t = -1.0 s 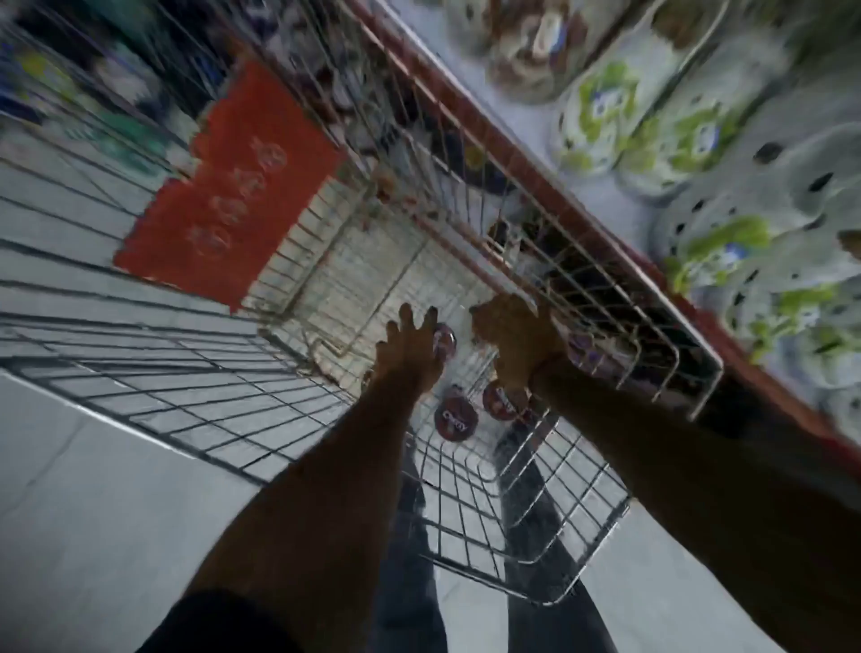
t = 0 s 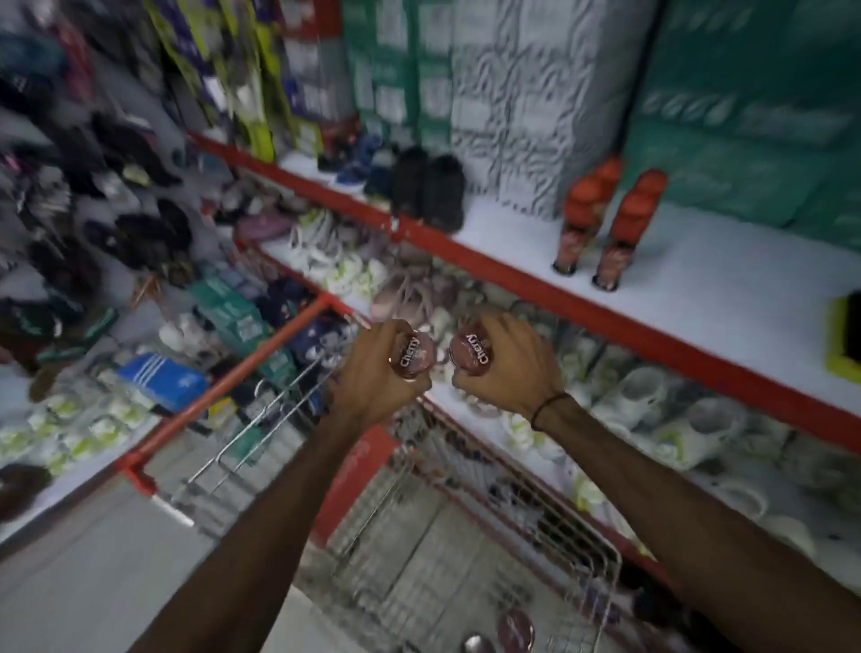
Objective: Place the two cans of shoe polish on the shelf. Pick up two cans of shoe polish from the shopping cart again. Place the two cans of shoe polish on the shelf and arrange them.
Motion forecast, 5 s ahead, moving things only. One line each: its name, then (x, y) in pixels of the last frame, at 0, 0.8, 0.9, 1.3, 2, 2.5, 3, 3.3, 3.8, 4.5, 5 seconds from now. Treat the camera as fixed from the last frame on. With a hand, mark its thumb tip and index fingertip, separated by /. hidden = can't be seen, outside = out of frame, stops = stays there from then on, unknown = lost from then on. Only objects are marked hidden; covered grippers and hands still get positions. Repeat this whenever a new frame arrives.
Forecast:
round maroon shoe polish tin: (413, 353) (728, 280) (729, 275) (729, 268) hidden hidden (722, 268) stops
round maroon shoe polish tin: (471, 350) (758, 296) (757, 291) (771, 280) hidden hidden (780, 286) (780, 286) (780, 286) (781, 284) (778, 290)
round maroon shoe polish tin: (476, 645) (476, 645) (476, 645) (476, 645) (476, 645) (450, 544) (415, 406) (527, 312) (708, 308) stops
round maroon shoe polish tin: (515, 630) (515, 630) (515, 630) (515, 630) (515, 630) (501, 530) (480, 384) (597, 293) (752, 327) stops
left hand: (427, 379)/(410, 343) (730, 293)/(722, 289) (732, 285)/(724, 279) (716, 282)/(710, 251) (481, 625)/(469, 587) outside/(472, 601) (439, 424)/(416, 401) (547, 340)/(528, 302) (715, 326)/(702, 314) (697, 280)/(722, 265) (694, 290)/(714, 274)
right hand: (457, 377)/(478, 336) (750, 303)/(766, 301) (752, 294)/(767, 293) (755, 282)/(778, 255) (503, 614)/(500, 592) (508, 636)/(497, 585) (468, 412)/(481, 369) (579, 319)/(607, 281) (735, 332)/(772, 334) (773, 302)/(777, 284) (766, 314)/(774, 292)

